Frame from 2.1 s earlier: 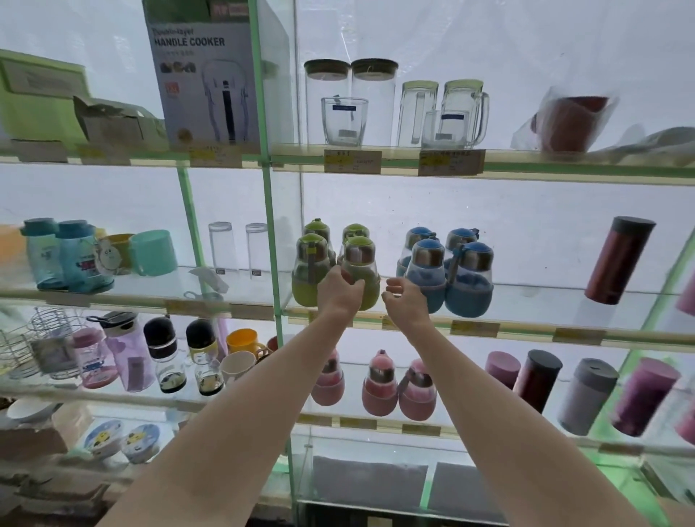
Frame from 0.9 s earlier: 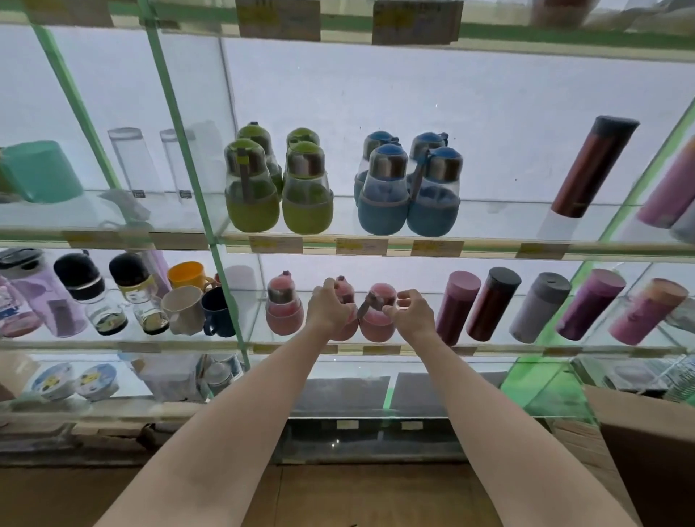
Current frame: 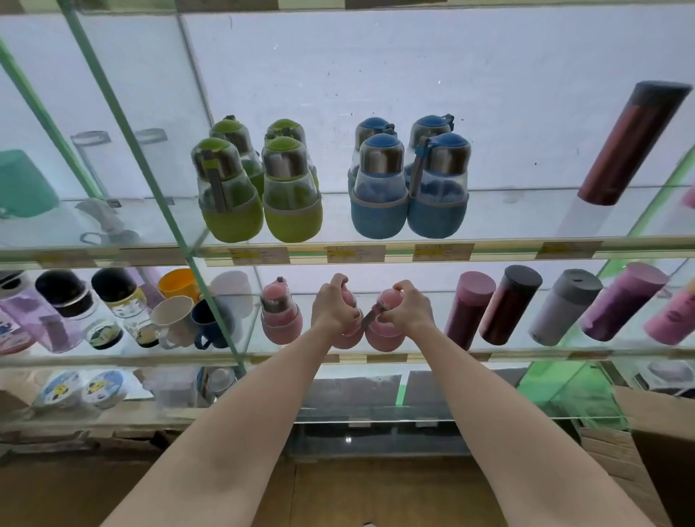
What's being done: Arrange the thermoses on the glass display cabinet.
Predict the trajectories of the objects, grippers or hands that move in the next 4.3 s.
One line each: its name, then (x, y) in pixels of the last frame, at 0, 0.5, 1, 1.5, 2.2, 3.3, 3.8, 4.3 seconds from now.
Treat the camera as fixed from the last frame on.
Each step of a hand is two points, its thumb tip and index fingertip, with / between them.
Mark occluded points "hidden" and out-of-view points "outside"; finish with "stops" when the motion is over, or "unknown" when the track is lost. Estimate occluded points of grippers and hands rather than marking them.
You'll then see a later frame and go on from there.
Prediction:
pink glass bottle with steel cap: (349, 322) (392, 323) (535, 231) (525, 185) (494, 165) stops
pink glass bottle with strap: (386, 322) (450, 336) (615, 241) (585, 184) (543, 163) stops
left hand: (357, 315)/(346, 281) (408, 314)/(389, 275) (575, 192)/(536, 161) (554, 147)/(532, 128) (513, 136)/(500, 116) (471, 163)/(472, 152) (363, 164)/(351, 157) (352, 153)/(381, 171)
right hand: (377, 316)/(393, 290) (435, 311)/(467, 296) (602, 192)/(659, 176) (568, 149)/(596, 135) (534, 137)/(555, 125) (511, 160)/(496, 170) (467, 160)/(452, 176) (469, 146)/(442, 168)

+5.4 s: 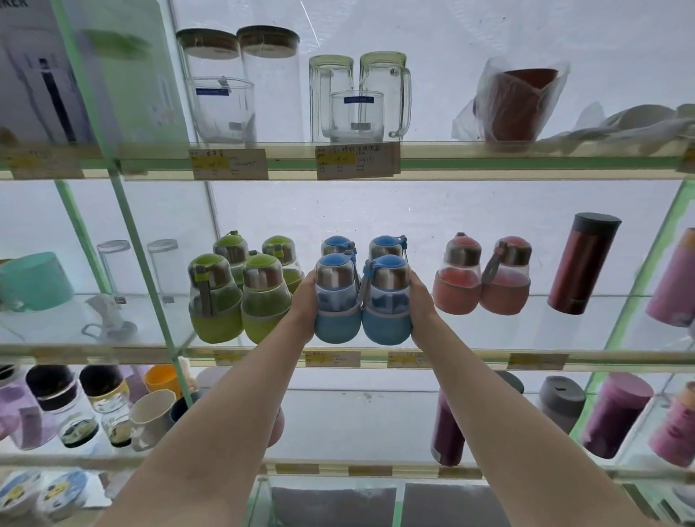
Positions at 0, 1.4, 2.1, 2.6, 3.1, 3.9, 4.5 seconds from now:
pink glass bottle with steel cap: (277, 424) (277, 424) (277, 424) (277, 424) (277, 424) (261, 414) (310, 426)
left hand: (328, 267)/(347, 281) (305, 261)/(331, 281) (314, 301)/(321, 303) (300, 356)/(308, 365) (246, 424)/(256, 419) (264, 407)/(257, 379) (319, 415)/(304, 393)
right hand: (398, 267)/(380, 281) (417, 268)/(389, 281) (411, 295)/(401, 304) (372, 350)/(372, 356) (307, 414)/(310, 417) (285, 394)/(291, 394) (346, 401)/(354, 401)

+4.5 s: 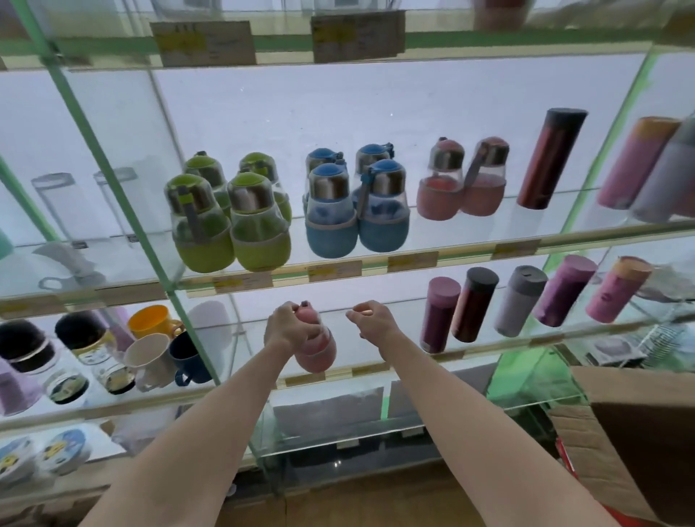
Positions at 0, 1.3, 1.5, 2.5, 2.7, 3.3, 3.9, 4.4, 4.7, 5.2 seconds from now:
pink glass bottle with steel cap: (314, 340) (490, 210) (479, 191) (463, 201) (461, 202) (454, 202) stops
left hand: (323, 328)/(304, 312) (523, 181)/(495, 158) (518, 166)/(484, 142) (488, 178)/(463, 158) (487, 179)/(465, 156) (569, 184)/(566, 170) outside (692, 195)/(652, 176) (671, 194)/(644, 180) (656, 198)/(636, 191)
right hand: (347, 312)/(353, 312) (512, 211)/(506, 205) (498, 189)/(492, 187) (482, 201)/(473, 207) (485, 205)/(474, 208) (564, 198)/(556, 198) outside outside (683, 183)/outside outside

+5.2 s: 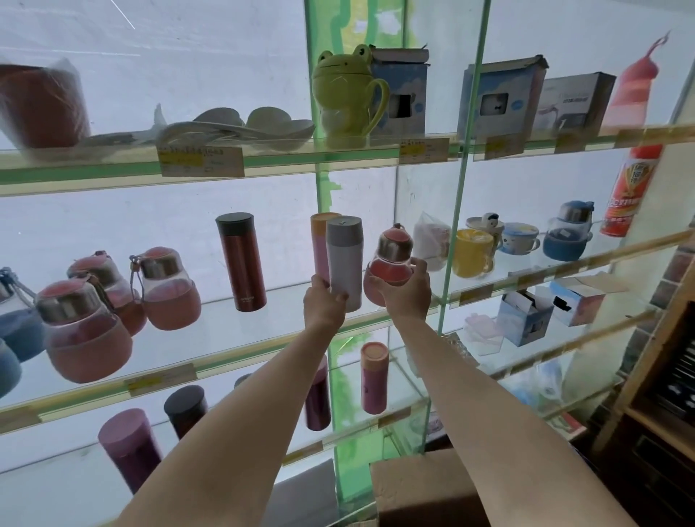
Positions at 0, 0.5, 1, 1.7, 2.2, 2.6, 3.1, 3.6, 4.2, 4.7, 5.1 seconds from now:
pink glass bottle with steel cap: (390, 268) (328, 282) (170, 308) (148, 318) stops
left hand: (345, 293)/(330, 287) (291, 283)/(292, 283) (138, 307)/(146, 303) (99, 314)/(107, 313) (161, 294)/(166, 301) (225, 299)/(227, 294) (230, 279)/(226, 272) (245, 281)/(240, 274) (244, 287)/(241, 285) (245, 290)/(241, 290) (241, 294)/(238, 278)
right hand: (369, 276)/(408, 260) (303, 293)/(350, 270) (139, 332)/(191, 291) (124, 340)/(173, 298) (193, 308)/(223, 301) (254, 302)/(270, 297) (258, 269)/(257, 272) (266, 267)/(264, 275) (266, 277)/(264, 281) (271, 283)/(266, 275) (271, 291)/(264, 271)

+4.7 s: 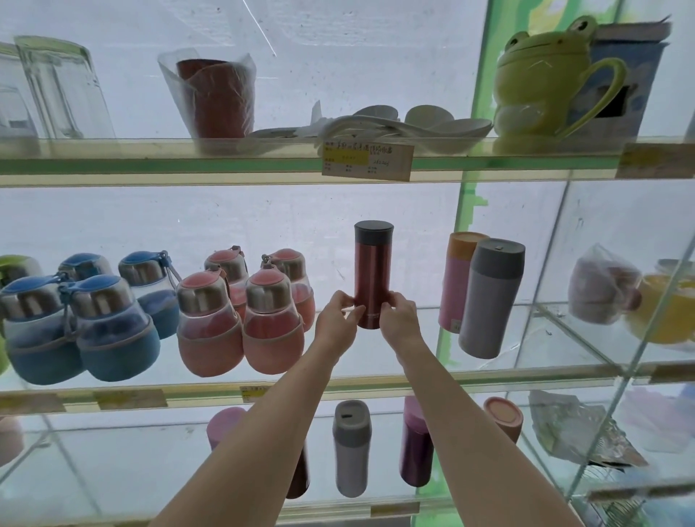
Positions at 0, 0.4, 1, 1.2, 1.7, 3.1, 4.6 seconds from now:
left hand: (361, 307)/(356, 305) (356, 310)/(354, 291) (364, 313)/(355, 299) (356, 309)/(353, 298) (356, 309)/(352, 295) (351, 322)/(353, 317) (217, 462)/(202, 432)
right hand: (389, 304)/(382, 293) (389, 313)/(383, 288) (390, 319)/(383, 297) (388, 318)/(383, 296) (390, 316)/(394, 294) (389, 326)/(389, 319) (272, 455)/(300, 432)

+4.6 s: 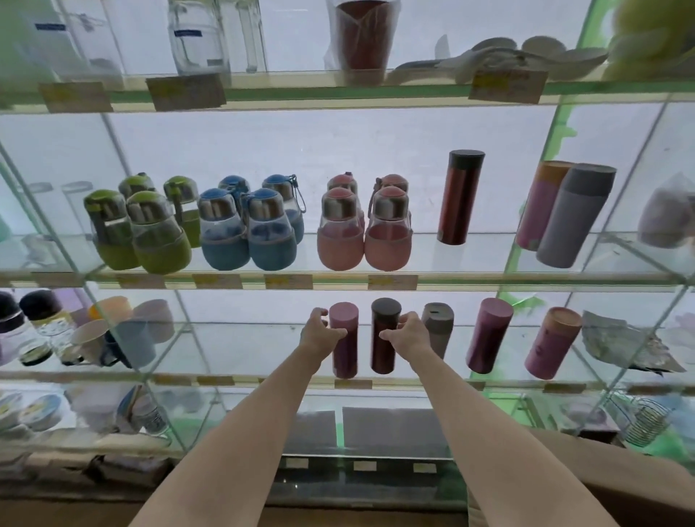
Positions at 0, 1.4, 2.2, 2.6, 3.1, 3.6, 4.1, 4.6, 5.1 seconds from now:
dark red thermos with black lid: (383, 336) (386, 334) (386, 334) (392, 337) (403, 339) (457, 280) (488, 208) (474, 211) (472, 211)
purple thermos with pink lid: (344, 340) (360, 331) (360, 324) (360, 327) (359, 343) stops
left hand: (346, 331)/(328, 314) (364, 335)/(352, 315) (363, 334)/(351, 317) (356, 330)/(346, 323) (381, 350)/(378, 347) (432, 266)/(435, 271) (463, 204)/(464, 208) (453, 220)/(452, 219) (455, 230)/(452, 230)
right hand: (381, 332)/(399, 321) (376, 342)/(391, 327) (378, 342)/(390, 326) (383, 342)/(397, 328) (395, 336)/(412, 322) (448, 260)/(466, 254) (481, 189)/(493, 180) (468, 201)/(472, 187) (475, 220)/(483, 208)

